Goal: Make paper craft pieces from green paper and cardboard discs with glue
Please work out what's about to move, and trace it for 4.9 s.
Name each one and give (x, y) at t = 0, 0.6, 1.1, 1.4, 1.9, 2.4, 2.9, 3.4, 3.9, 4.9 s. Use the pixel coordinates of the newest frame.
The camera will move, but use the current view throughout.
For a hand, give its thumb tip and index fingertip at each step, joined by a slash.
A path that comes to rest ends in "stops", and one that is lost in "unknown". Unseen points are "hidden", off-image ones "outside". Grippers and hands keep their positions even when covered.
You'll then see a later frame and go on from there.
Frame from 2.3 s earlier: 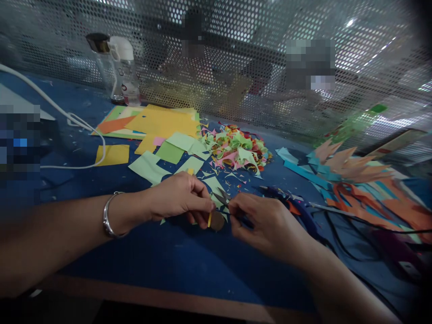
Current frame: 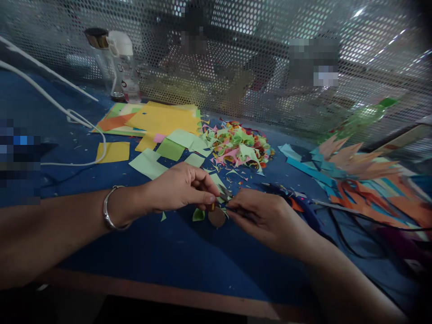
small yellow paper strip: (213, 206) (214, 203) (211, 194) (210, 190) (207, 182) (208, 185) (215, 196) (217, 203) stops
thin green paper stem: hidden hidden hidden hidden (201, 170) (202, 175) (208, 189) (209, 193) stops
left hand: (219, 202)/(219, 199) (216, 208)/(216, 198) (214, 208)/(215, 194) (216, 202)/(214, 191) (211, 188)/(210, 173) (213, 192)/(210, 174) (219, 205)/(216, 175) (218, 210)/(220, 179) (220, 208)/(217, 174) (223, 207)/(223, 163)
right hand: (232, 211)/(231, 216) (228, 215)/(228, 220) (229, 212)/(230, 218) (230, 210)/(231, 216) (242, 199)/(248, 208) (243, 195)/(245, 200) (225, 200)/(220, 200) (223, 205)/(218, 206) (224, 203)/(220, 204) (225, 203)/(220, 203)

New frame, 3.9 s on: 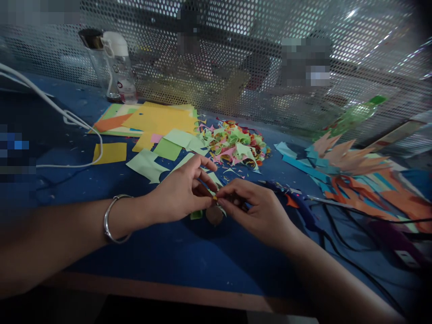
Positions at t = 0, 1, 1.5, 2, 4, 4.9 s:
left hand: (217, 206)/(214, 173) (220, 205)/(220, 162) (223, 202)/(219, 155) (223, 196)/(214, 154) unknown
right hand: (222, 201)/(217, 202) (222, 201)/(217, 201) (223, 197)/(220, 198) (224, 194)/(222, 195) (217, 198)/(219, 201) (220, 201)/(220, 206)

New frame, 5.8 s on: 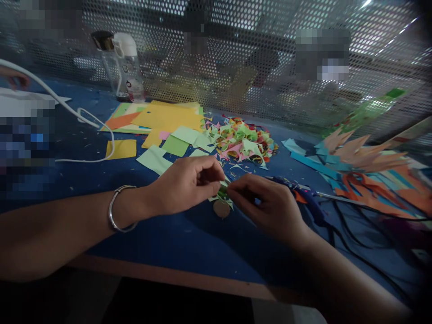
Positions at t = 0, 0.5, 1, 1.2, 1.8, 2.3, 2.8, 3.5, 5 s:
green paper flower piece: (221, 190) (232, 180) (231, 177) (230, 181) (225, 183) (228, 189) (228, 187) (227, 188) (222, 206)
thin green paper stem: hidden (217, 174) hidden hidden hidden hidden hidden hidden (215, 186)
left hand: (219, 189)/(220, 187) (232, 186)/(227, 176) (231, 187)/(228, 176) (225, 184)/(227, 177) (224, 182)/(229, 178) (226, 188)/(228, 185) (223, 188)/(223, 186) (225, 186)/(223, 185) (223, 199)/(224, 194)
right hand: (229, 193)/(229, 198) (241, 183)/(242, 189) (241, 185)/(240, 189) (240, 187)/(239, 190) (235, 190)/(233, 190) (240, 189)/(234, 191) (237, 193)/(230, 191) (237, 193)/(232, 192) (231, 206)/(226, 211)

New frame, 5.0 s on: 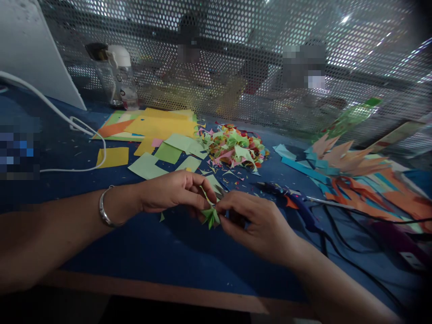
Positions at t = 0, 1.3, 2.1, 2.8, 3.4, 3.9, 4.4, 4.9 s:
green paper flower piece: (211, 216) (209, 218) (208, 225) (216, 204) (217, 203) (218, 205) (219, 205) (218, 201)
left hand: (213, 209)/(215, 203) (209, 211)/(215, 203) (212, 214)/(217, 205) (216, 212)/(213, 196) (216, 203)/(215, 191) (215, 203)/(212, 199) (209, 206)/(214, 210) (212, 207)/(213, 205)
right hand: (221, 216)/(216, 221) (217, 219)/(210, 220) (219, 225)/(213, 223) (224, 212)/(223, 214) (223, 207)/(222, 210) (225, 207)/(223, 211) (225, 206)/(223, 209) (224, 203)/(222, 207)

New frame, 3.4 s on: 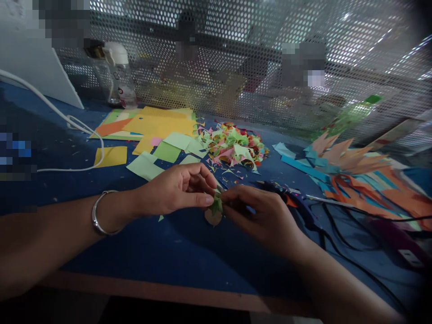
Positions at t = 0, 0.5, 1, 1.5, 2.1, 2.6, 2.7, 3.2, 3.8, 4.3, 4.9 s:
left hand: (215, 203)/(214, 190) (214, 203)/(212, 198) (208, 205)/(213, 209) (211, 206)/(212, 204) (201, 206)/(206, 215) (206, 205)/(206, 213) (206, 206)/(205, 213) (207, 206)/(206, 212) (206, 209)/(208, 212) (210, 211)/(209, 214) (207, 208)/(209, 214)
right hand: (223, 206)/(221, 209) (224, 206)/(222, 210) (224, 205)/(223, 209) (223, 202)/(222, 206) (219, 209)/(219, 217) stops

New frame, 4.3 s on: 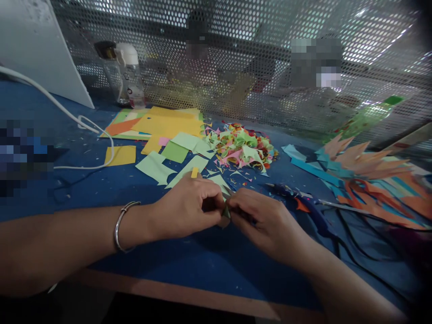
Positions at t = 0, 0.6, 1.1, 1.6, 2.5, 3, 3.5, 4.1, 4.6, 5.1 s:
green paper flower piece: (226, 209) (226, 209) (226, 210) (226, 209) (217, 178) (219, 179) (227, 192) (228, 202) (229, 204) (229, 205)
thin green paper stem: hidden hidden hidden hidden (200, 177) (201, 177) hidden hidden (211, 198) (211, 198)
blue hot glue gun: (305, 202) (305, 202) (305, 202) (305, 202) (304, 202) (343, 192) (330, 206) (311, 228) (303, 232) (303, 232)
left hand: (219, 213)/(219, 215) (217, 209)/(219, 216) (216, 210)/(217, 216) (218, 210)/(219, 216) (208, 183)/(209, 182) (209, 183)/(208, 182) (218, 195)/(217, 197) (217, 202)/(220, 205) (218, 204)/(220, 208) (219, 207)/(219, 211)
right hand: (233, 211)/(230, 224) (234, 209)/(231, 221) (235, 210)/(231, 221) (234, 210)/(234, 221) (309, 215)/(316, 213) (335, 213)/(342, 215) unknown

